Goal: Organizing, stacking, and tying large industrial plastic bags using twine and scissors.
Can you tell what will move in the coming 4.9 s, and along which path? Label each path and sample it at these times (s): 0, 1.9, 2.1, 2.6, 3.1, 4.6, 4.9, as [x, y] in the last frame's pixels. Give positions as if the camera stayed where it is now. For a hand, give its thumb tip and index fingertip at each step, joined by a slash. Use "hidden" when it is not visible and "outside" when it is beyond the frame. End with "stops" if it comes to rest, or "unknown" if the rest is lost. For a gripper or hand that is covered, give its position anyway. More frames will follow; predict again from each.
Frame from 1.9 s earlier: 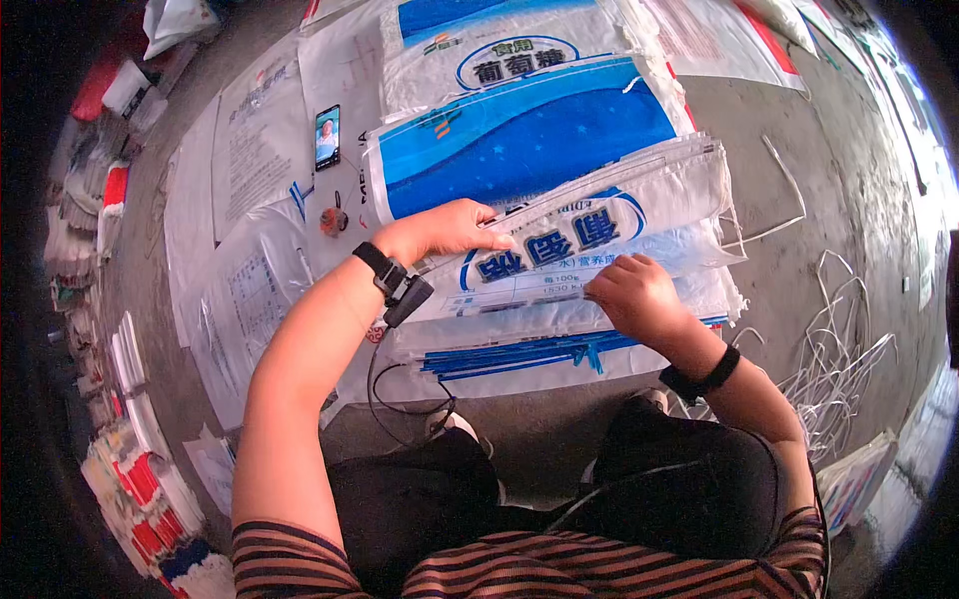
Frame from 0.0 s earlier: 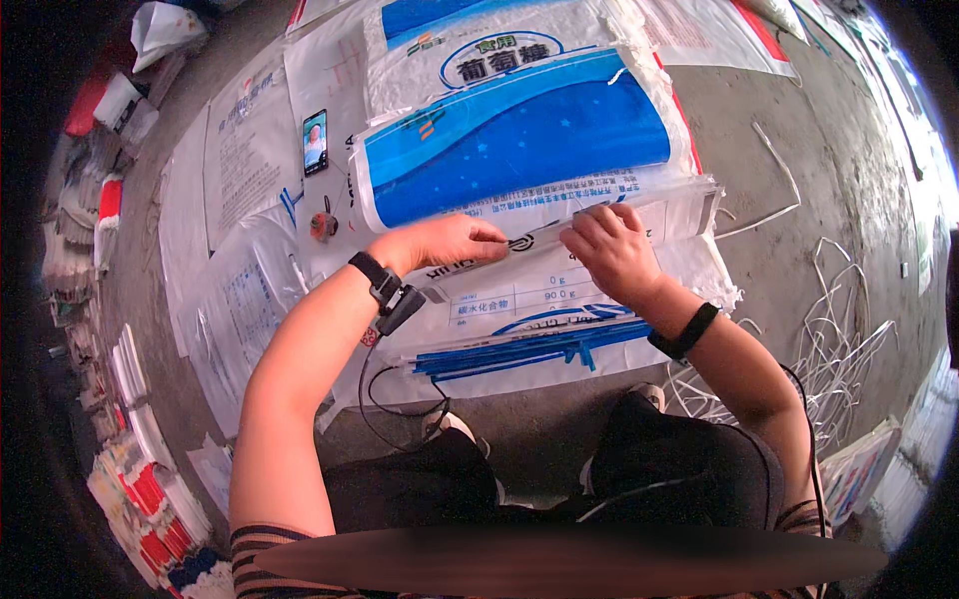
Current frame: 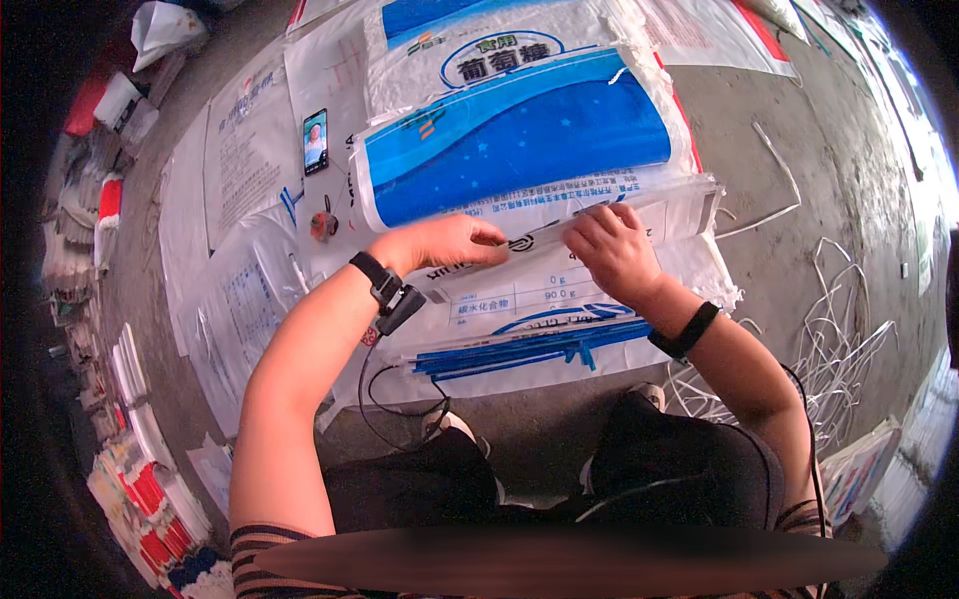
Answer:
stack of blue and white woven plastic bags: [547, 237] [551, 247] [549, 244] [546, 244] [529, 242] [534, 176] [534, 163]
left hand: [505, 259]/[504, 251] [507, 256]/[507, 248] [509, 254]/[507, 254] [505, 247]/[509, 242] [490, 291]/[488, 284] [459, 133]/[434, 99] [459, 138]/[440, 104]
right hand: [580, 251]/[569, 234] [587, 292]/[602, 289] [583, 274]/[586, 258] [581, 291]/[598, 288] [599, 307]/[594, 300] [640, 273]/[636, 245] [650, 276]/[644, 252]

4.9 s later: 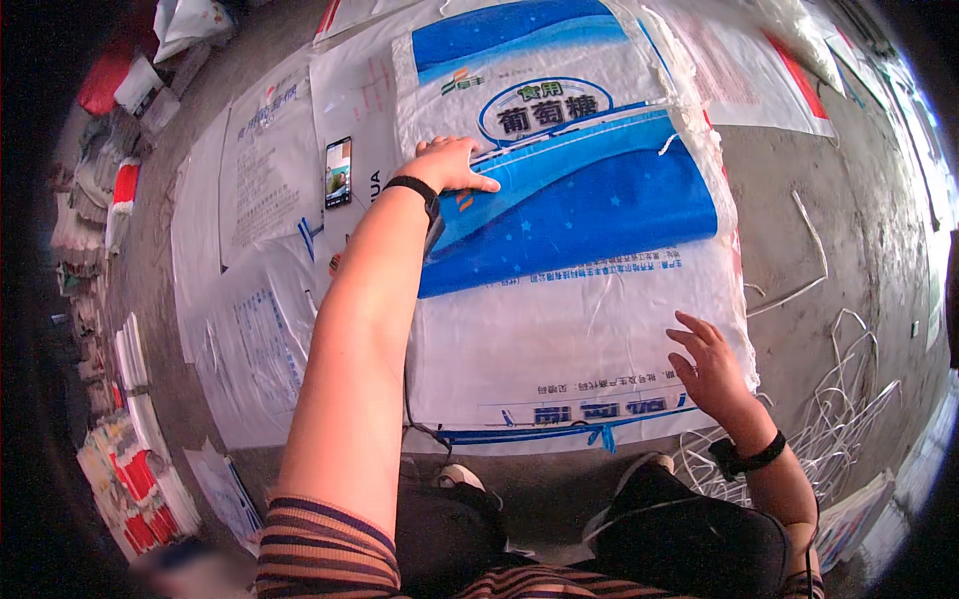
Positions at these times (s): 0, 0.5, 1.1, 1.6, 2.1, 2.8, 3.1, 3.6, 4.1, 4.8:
stack of blue and white woven plastic bags: [566, 225] [572, 247] [619, 319] [610, 309] stops
left hand: [489, 192]/[470, 149] [476, 254]/[485, 210] [522, 379]/[524, 327] [517, 345]/[518, 321] [514, 338]/[512, 321] [507, 332]/[507, 309] [511, 344]/[512, 320] [509, 337]/[510, 325] [506, 337]/[510, 301] [512, 347]/[516, 320]
right hand: [674, 363]/[671, 337] [632, 353]/[636, 315] [549, 355]/[578, 338] [532, 336]/[586, 328] [530, 329]/[591, 325] [515, 357]/[514, 370] [539, 332]/[603, 323] [543, 327]/[604, 322] [540, 359]/[536, 370] [535, 333]/[598, 325]

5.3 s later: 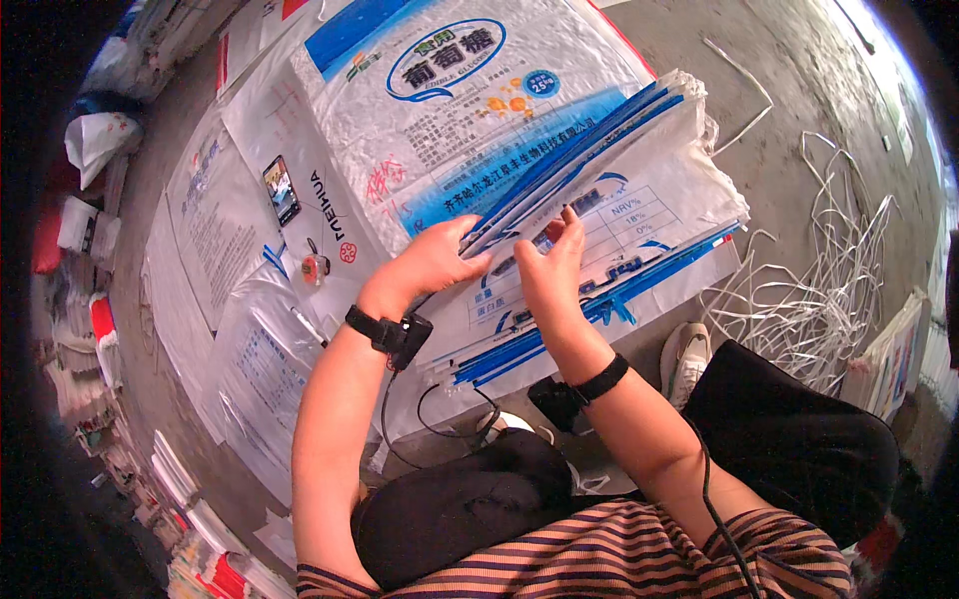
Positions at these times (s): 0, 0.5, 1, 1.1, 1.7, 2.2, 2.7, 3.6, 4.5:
stack of blue and white woven plastic bags: [563, 183] [559, 182] [561, 182] [561, 183] [559, 178] [560, 180] [551, 195] stops
right hand: [519, 238]/[564, 209] [521, 241]/[543, 264] [517, 237]/[558, 219] [521, 238]/[556, 219] [534, 223]/[564, 215] [524, 234]/[574, 206] [554, 241]/[558, 270] [531, 244]/[562, 215] [518, 235]/[574, 200]

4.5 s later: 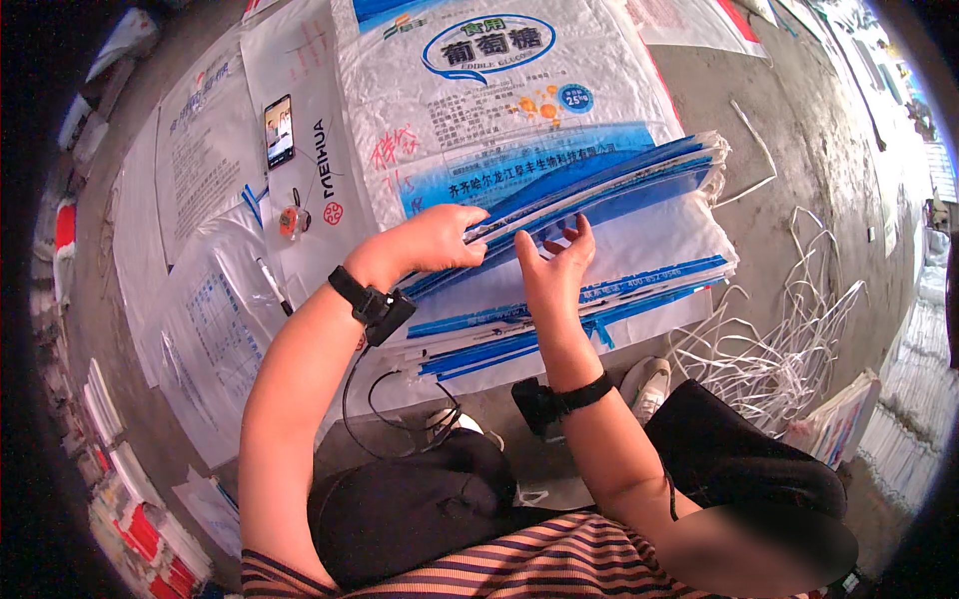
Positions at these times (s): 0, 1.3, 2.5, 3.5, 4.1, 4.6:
right hand: [521, 238]/[582, 217] [527, 239]/[585, 220] [526, 230]/[578, 217] [557, 253]/[557, 273] [520, 230]/[571, 224] [552, 248]/[549, 266]

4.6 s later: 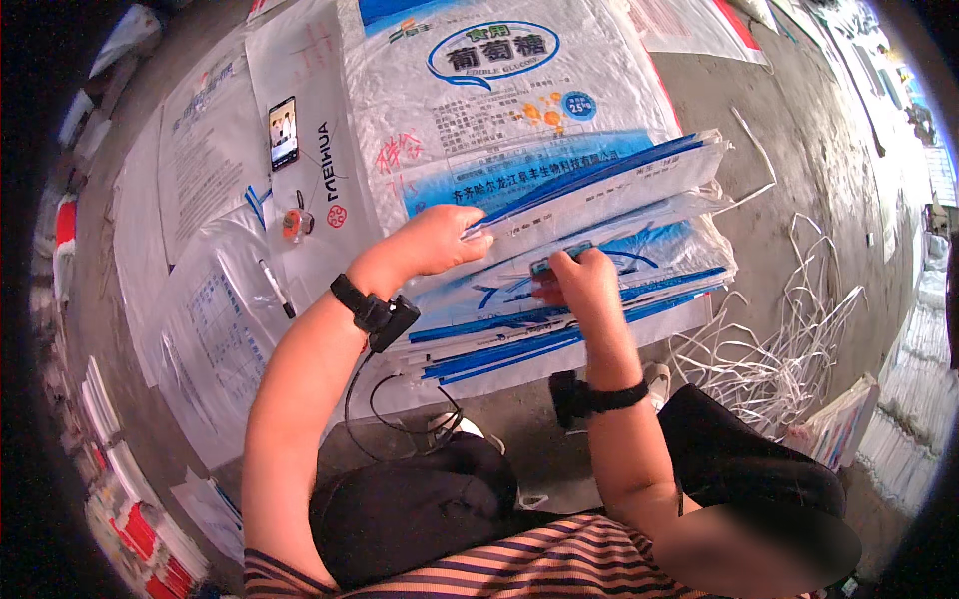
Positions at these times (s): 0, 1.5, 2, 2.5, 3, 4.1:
stack of blue and white woven plastic bags: [563, 213] [561, 213] [567, 216] [567, 220] [567, 213] [540, 221]
left hand: [494, 241]/[481, 230] [489, 246]/[479, 229] [506, 261]/[497, 248] [507, 258]/[496, 251] [506, 251]/[494, 223] [340, 299]/[344, 299]
right hand: [558, 253]/[554, 270] [556, 259]/[554, 285] [526, 237]/[583, 220] [533, 243]/[584, 219] [536, 238]/[559, 221] [533, 236]/[524, 233]

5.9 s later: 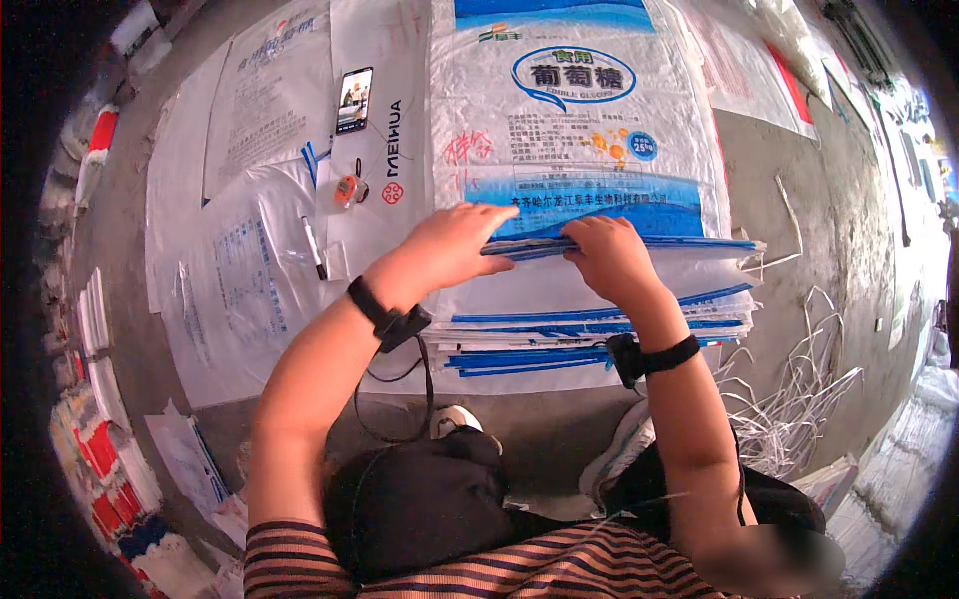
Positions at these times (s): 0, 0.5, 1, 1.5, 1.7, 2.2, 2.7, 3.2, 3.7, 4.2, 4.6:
stack of blue and white woven plastic bags: [577, 244] [571, 237] [574, 238] [596, 236] [597, 233] [582, 236] stops
left hand: [502, 250]/[509, 214] [516, 243]/[503, 247] [502, 256]/[499, 244] [499, 247]/[489, 243] [501, 248]/[491, 246] [507, 253]/[498, 246] stops
right hand: [571, 253]/[572, 241] [549, 259]/[536, 232] [552, 261]/[536, 242] [559, 276]/[551, 266] [558, 282]/[551, 272] [566, 294]/[564, 282] [562, 251]/[550, 228] [567, 255]/[564, 252] [565, 253]/[549, 234] [573, 274]/[566, 272] [566, 247]/[552, 231]

